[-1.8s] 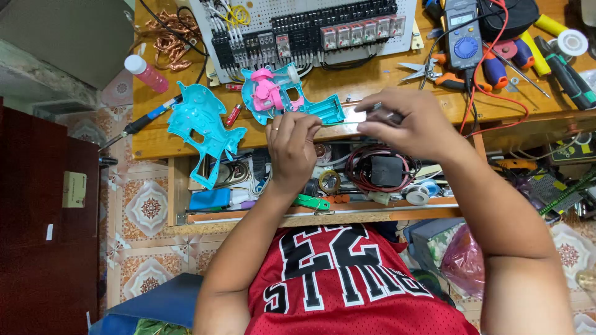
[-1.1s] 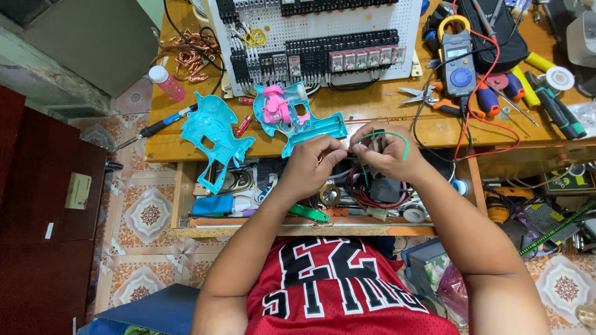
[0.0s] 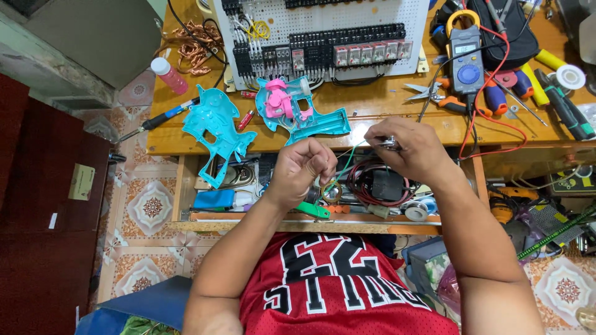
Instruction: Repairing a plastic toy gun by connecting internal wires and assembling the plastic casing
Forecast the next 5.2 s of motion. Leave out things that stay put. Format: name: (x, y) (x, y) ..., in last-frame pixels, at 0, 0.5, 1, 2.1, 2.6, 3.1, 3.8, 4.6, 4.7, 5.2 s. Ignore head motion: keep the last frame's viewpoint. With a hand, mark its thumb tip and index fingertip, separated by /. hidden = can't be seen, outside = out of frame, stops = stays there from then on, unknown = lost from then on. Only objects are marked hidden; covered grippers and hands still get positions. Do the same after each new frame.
thin green wire: (347, 163) (354, 131) (368, 118) (353, 145) (357, 158) (364, 141) (361, 134) (357, 134) (356, 133) (347, 135)
metal utility knife: (388, 143) (380, 155) (377, 161) (387, 146) (394, 154) (423, 130) (414, 121) (400, 127) (400, 127) (374, 133)
left hand: (325, 157)/(324, 169) (346, 149)/(346, 156) (356, 182)/(340, 179) (348, 164)/(345, 142) (340, 155)/(347, 155) (332, 139)/(331, 145) (333, 146)/(333, 143) (332, 141)/(329, 141) stops
right hand: (369, 142)/(365, 137) (350, 159)/(348, 148) (353, 156)/(348, 151) (363, 145)/(364, 147) (365, 159)/(365, 160) (396, 138)/(399, 137) (395, 126)/(403, 122) (387, 135)/(393, 123) (387, 135)/(391, 120) (368, 140)/(368, 133)

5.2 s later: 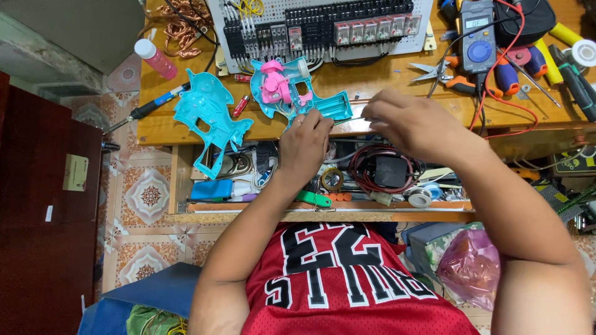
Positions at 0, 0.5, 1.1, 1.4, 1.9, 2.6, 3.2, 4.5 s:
thin green wire: (348, 120) (335, 122) (333, 120) (333, 119) (336, 120) (336, 122) (338, 121) (334, 118)
metal utility knife: (377, 119) (396, 116) (394, 110) (395, 109) (399, 109) (397, 120) (400, 122) (397, 115)
right hand: (371, 126)/(371, 119) (347, 129)/(349, 126) (343, 128)/(349, 125) (344, 127)/(351, 125) (348, 126)/(355, 125) (349, 131)/(348, 129) (353, 131)/(352, 129) (346, 127)/(350, 127)

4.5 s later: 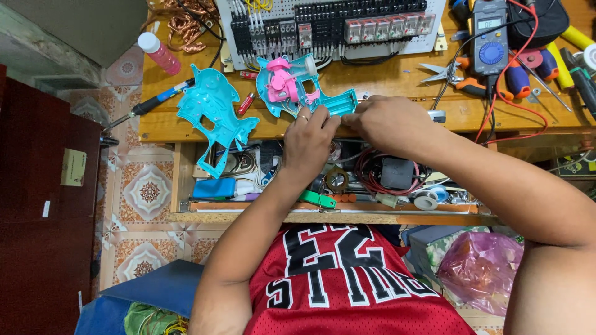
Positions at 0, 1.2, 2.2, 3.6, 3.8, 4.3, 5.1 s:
thin green wire: (341, 119) (342, 119) (343, 119) (375, 156) (370, 151) (367, 170) (358, 126)
metal utility knife: (405, 117) (406, 118) (408, 120) (389, 139) (387, 137) (386, 133) (393, 145)
left hand: (331, 122)/(334, 123) (332, 122)/(333, 124) (330, 122)/(334, 124) (358, 140)/(352, 137) (355, 133)/(353, 133) (363, 141)/(347, 161) (355, 137)/(334, 160)
right hand: (353, 129)/(357, 128) (357, 125)/(356, 124) (363, 126)/(357, 121) (358, 139)/(355, 138) (357, 134)/(357, 131) (359, 129)/(360, 129) (362, 146)/(359, 141)

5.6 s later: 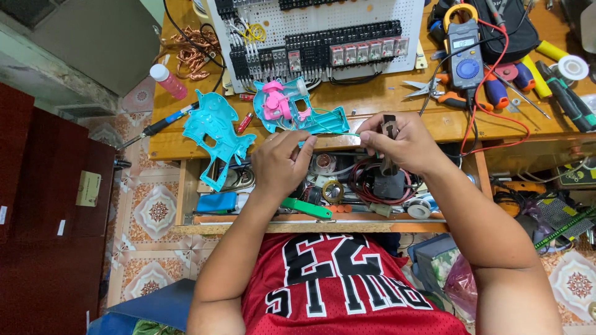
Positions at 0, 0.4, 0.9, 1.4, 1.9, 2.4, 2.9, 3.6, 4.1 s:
thin green wire: (337, 135) (343, 144) (354, 139) (353, 134) (350, 136) (337, 140) stops
metal utility knife: (388, 141) (383, 141) (406, 126) (388, 126) (384, 123) (388, 139) (386, 139) (387, 141) (378, 140)
left hand: (314, 136)/(309, 142) (322, 141)/(328, 136) (324, 145)/(327, 147) (327, 140)/(329, 143) (322, 140)/(328, 141) stops
right hand: (363, 136)/(360, 132) (359, 147)/(356, 146) (378, 134)/(375, 128) (383, 133)/(384, 122) (373, 129)/(377, 116) (351, 144)/(346, 141) (352, 146)/(347, 144) (347, 148)/(348, 146) (350, 149)/(345, 140)

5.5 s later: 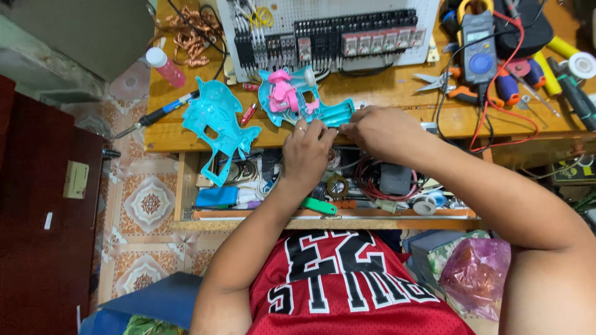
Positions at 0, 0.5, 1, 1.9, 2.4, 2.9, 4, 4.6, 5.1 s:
thin green wire: (339, 130) (339, 132) (339, 132) (341, 132) (343, 131) (346, 128) (383, 155) (355, 139) (347, 148)
metal utility knife: (396, 128) (397, 127) (399, 127) (404, 128) (405, 127) (405, 123) (387, 130) (382, 143) (389, 149)
left hand: (328, 132)/(331, 138) (329, 134)/(332, 137) (329, 134)/(332, 137) (327, 137)/(331, 138) (330, 135)/(334, 134) (334, 128)/(338, 131) (349, 136)/(354, 134) (349, 138)/(352, 136) (357, 154)/(352, 165)
right hand: (350, 137)/(355, 137) (350, 137)/(355, 138) (353, 134)/(356, 137) (361, 135)/(358, 134) (361, 134)/(361, 134) (357, 136)/(360, 133) (361, 137)/(355, 128) (355, 145)/(353, 142) (358, 152)/(358, 152)

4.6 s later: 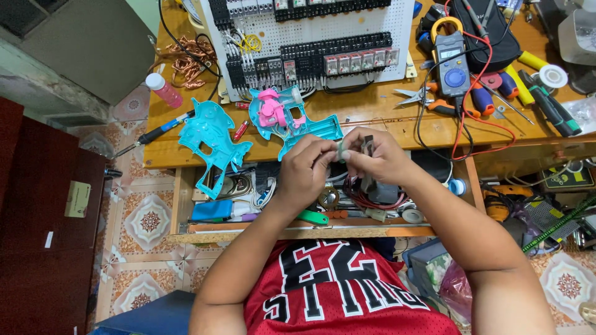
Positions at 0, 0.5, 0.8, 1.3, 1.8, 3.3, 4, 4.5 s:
metal utility knife: (367, 153) (372, 158) (386, 145) (373, 157) (373, 160) (382, 153) (358, 149) (357, 149)
left hand: (334, 149)/(337, 147) (343, 164)/(339, 173) (331, 169)/(326, 180) (339, 160)/(341, 159) (340, 165)/(331, 171) (328, 144)/(327, 145) (328, 148)/(326, 151) (323, 151)/(325, 150)
right hand: (342, 155)/(339, 152) (344, 161)/(344, 161) (359, 150)/(359, 151) (343, 165)/(336, 149) (337, 172)/(337, 153) (360, 149)/(367, 122) (348, 157)/(342, 148) (348, 158)/(341, 149)

